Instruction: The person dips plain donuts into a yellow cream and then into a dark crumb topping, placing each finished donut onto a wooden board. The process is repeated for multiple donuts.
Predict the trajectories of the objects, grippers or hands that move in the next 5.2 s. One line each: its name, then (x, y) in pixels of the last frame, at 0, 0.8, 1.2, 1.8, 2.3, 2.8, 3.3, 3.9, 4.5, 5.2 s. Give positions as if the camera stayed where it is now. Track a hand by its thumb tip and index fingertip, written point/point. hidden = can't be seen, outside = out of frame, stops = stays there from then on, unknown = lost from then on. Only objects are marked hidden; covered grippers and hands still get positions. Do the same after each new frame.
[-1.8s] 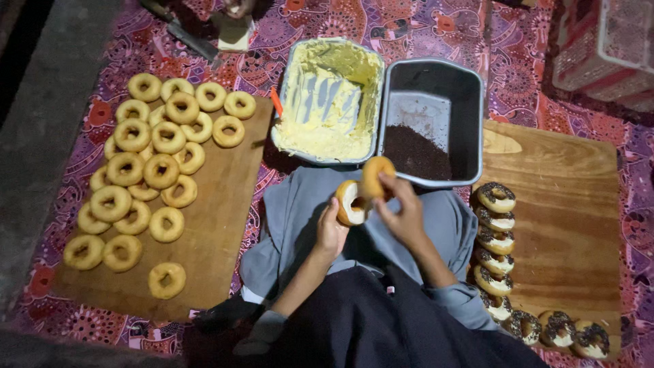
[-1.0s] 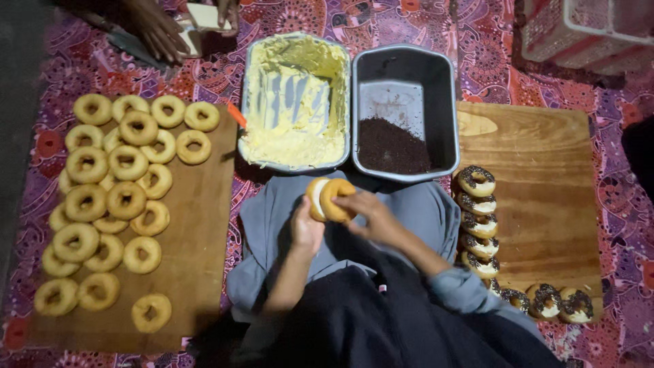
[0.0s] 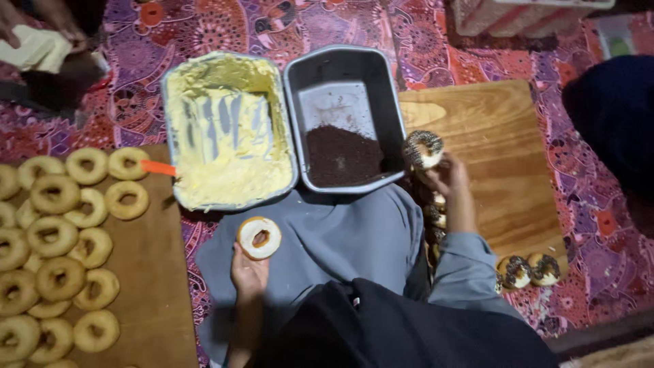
ring donut: (259, 237) (336, 240) (332, 144) (430, 141) stops
ring donut: outside outside outside outside outside outside (84, 331) (250, 256) (215, 208) (231, 225)
ring donut: (96, 331) (96, 331) (96, 331) (96, 331) (96, 331) (96, 331) (96, 331) (241, 277) (214, 239) (240, 246)
left hand: (233, 244)/(251, 229) (314, 219)/(334, 219) (249, 227)/(266, 218) (243, 230)/(261, 220) (167, 302)/(176, 290) outside (79, 328)/(73, 356) (222, 273)/(229, 251) (188, 244)/(208, 223) (218, 236)/(235, 220)
right hand: (445, 150)/(434, 150) (349, 212)/(332, 214) (331, 138)/(331, 130) (451, 132)/(440, 132) (451, 133)/(453, 126) (439, 183)/(441, 177) (415, 189)/(415, 181) (257, 273)/(253, 244) (230, 225)/(222, 210) (243, 246)/(227, 225)

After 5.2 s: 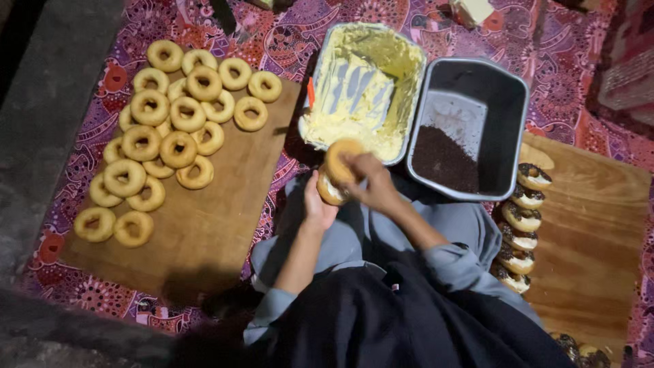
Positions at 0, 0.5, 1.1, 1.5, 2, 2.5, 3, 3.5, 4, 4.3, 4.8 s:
ring donut: (345, 160) (393, 194) (415, 153) (430, 143) (551, 167) (533, 159) stops
ring donut: (331, 187) (376, 189) (351, 178) (344, 188) (342, 191) (361, 194) (461, 140) (455, 153) (555, 146) (538, 136) (545, 140)
left hand: (313, 171)/(331, 165) (363, 190)/(366, 173) (322, 175)/(342, 169) (317, 188)/(335, 185) (313, 187)/(333, 183) (336, 187)/(357, 187) (351, 183)/(363, 184) (345, 185)/(359, 183) (348, 181)/(363, 179) (351, 184)/(366, 182) (351, 186)/(366, 184)
right hand: (346, 183)/(343, 159) (396, 195)/(395, 185) (415, 168)/(418, 149) (426, 154)/(429, 140) (570, 182)/(571, 171) (542, 171)/(545, 168) (459, 142)/(458, 135) (462, 150)/(452, 144) (567, 156)/(571, 151) (553, 141)/(555, 142) (517, 159)/(564, 147)

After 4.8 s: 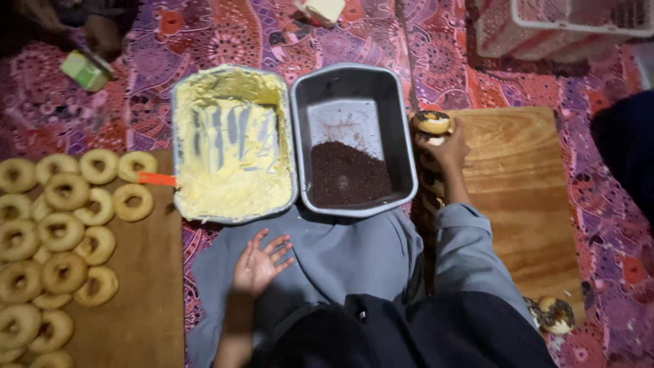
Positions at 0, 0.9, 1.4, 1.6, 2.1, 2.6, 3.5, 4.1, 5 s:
ring donut: (64, 273) (70, 259) (155, 263) (213, 271) (212, 245) (214, 235) (249, 242) (246, 242) (243, 242)
ring donut: (96, 285) (96, 285) (162, 250) (252, 247) (220, 197) (201, 213) (252, 248) (342, 163) (501, 273)
left hand: (248, 242)/(267, 232) (74, 257)/(63, 280) (154, 266)/(132, 263) (215, 268)/(202, 256) (183, 244)/(199, 231) (191, 238)/(207, 223) (234, 242)/(250, 227) (218, 241)/(242, 225) (216, 242)/(239, 226)
right hand: (420, 145)/(457, 120) (407, 207)/(425, 197) (289, 231)/(290, 206) (247, 238)/(246, 227) (222, 204)/(218, 196) (210, 221)/(204, 213) (254, 256)/(259, 235) (345, 166)/(346, 150) (519, 289)/(523, 276)

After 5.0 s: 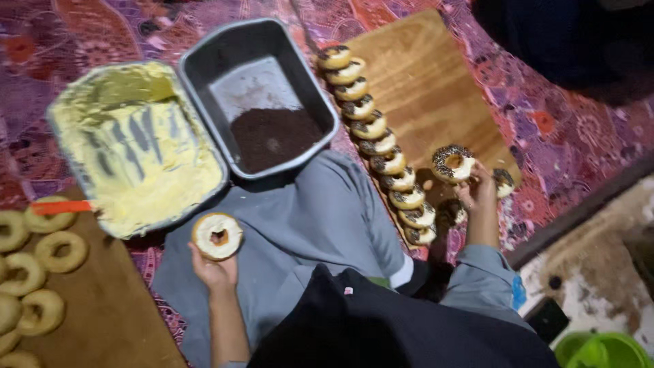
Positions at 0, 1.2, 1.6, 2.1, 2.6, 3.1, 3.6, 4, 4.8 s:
ring donut: (217, 236) (302, 223) (292, 124) (374, 137) (459, 180) (483, 193) (439, 179) stops
ring donut: (453, 164) (451, 201) stops
left hand: (187, 245)/(205, 223) (278, 209)/(293, 202) (213, 234)/(227, 222) (257, 203)/(243, 197) (257, 196)/(240, 188) (198, 225)/(172, 226) (188, 227)/(164, 228) (191, 226)/(167, 230) (177, 236)/(153, 238)
right hand: (472, 170)/(472, 159) (304, 197)/(290, 201) (288, 132)/(287, 119) (395, 132)/(380, 118) (482, 187)/(474, 172) (506, 202)/(500, 187) (456, 176)/(457, 169) (452, 191)/(465, 171) (436, 185)/(463, 155)

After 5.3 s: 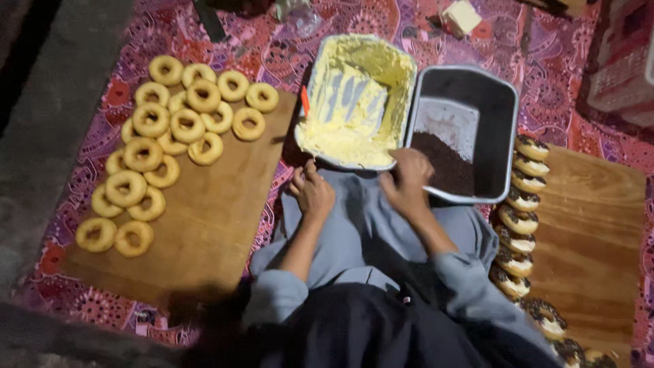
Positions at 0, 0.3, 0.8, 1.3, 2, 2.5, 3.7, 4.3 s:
orange spatula: (306, 100) (330, 101) (361, 102) (356, 139) (365, 138) (373, 142) (371, 147) (379, 142)
left hand: (322, 179)/(311, 162) (307, 175)/(296, 161) (315, 177)/(299, 156) (313, 176)/(305, 156) (312, 178)/(306, 162) (311, 175)/(303, 158) stops
right hand: (386, 177)/(392, 154) (296, 114)/(292, 95) (371, 102)/(374, 105) (363, 139)/(359, 138) (366, 138)/(369, 139) (403, 165)/(396, 155) (398, 162)/(390, 155) (398, 161)/(394, 151)

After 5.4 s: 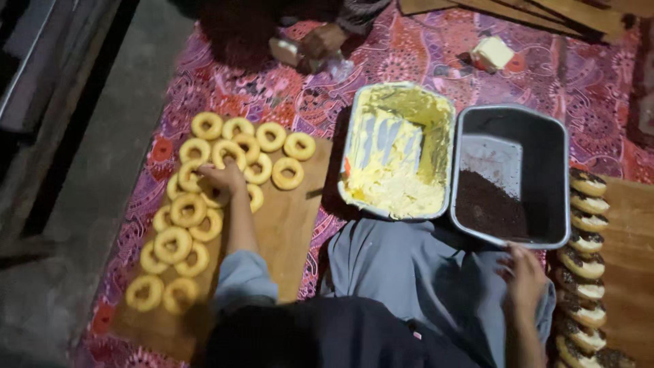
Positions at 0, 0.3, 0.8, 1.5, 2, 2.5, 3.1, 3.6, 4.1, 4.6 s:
ring donut: (228, 156) (264, 154) (403, 297) (445, 303) (378, 252) (365, 235) (382, 249) (433, 273) (428, 260) (408, 261)
ring donut: (245, 148) (256, 144) (421, 275) (491, 251) (412, 205) (391, 201) (416, 263) (491, 266) (478, 268) (501, 206)
left hand: (234, 152)/(207, 163) (263, 152)/(232, 152) (385, 284)/(386, 264) (414, 284)/(419, 281) (347, 239)/(367, 234) (339, 224)/(356, 214) (358, 227)/(377, 219) (397, 238)/(417, 234) (389, 235)/(411, 231) (368, 247)/(386, 245)
right hand: (517, 251)/(510, 245) (535, 281)/(531, 274) (418, 254)/(409, 244) (500, 237)/(488, 225) (402, 206)/(397, 195) (380, 210)/(376, 198) (408, 255)/(402, 233) (443, 263)/(446, 242) (454, 279)/(446, 250) (484, 216)/(485, 208)

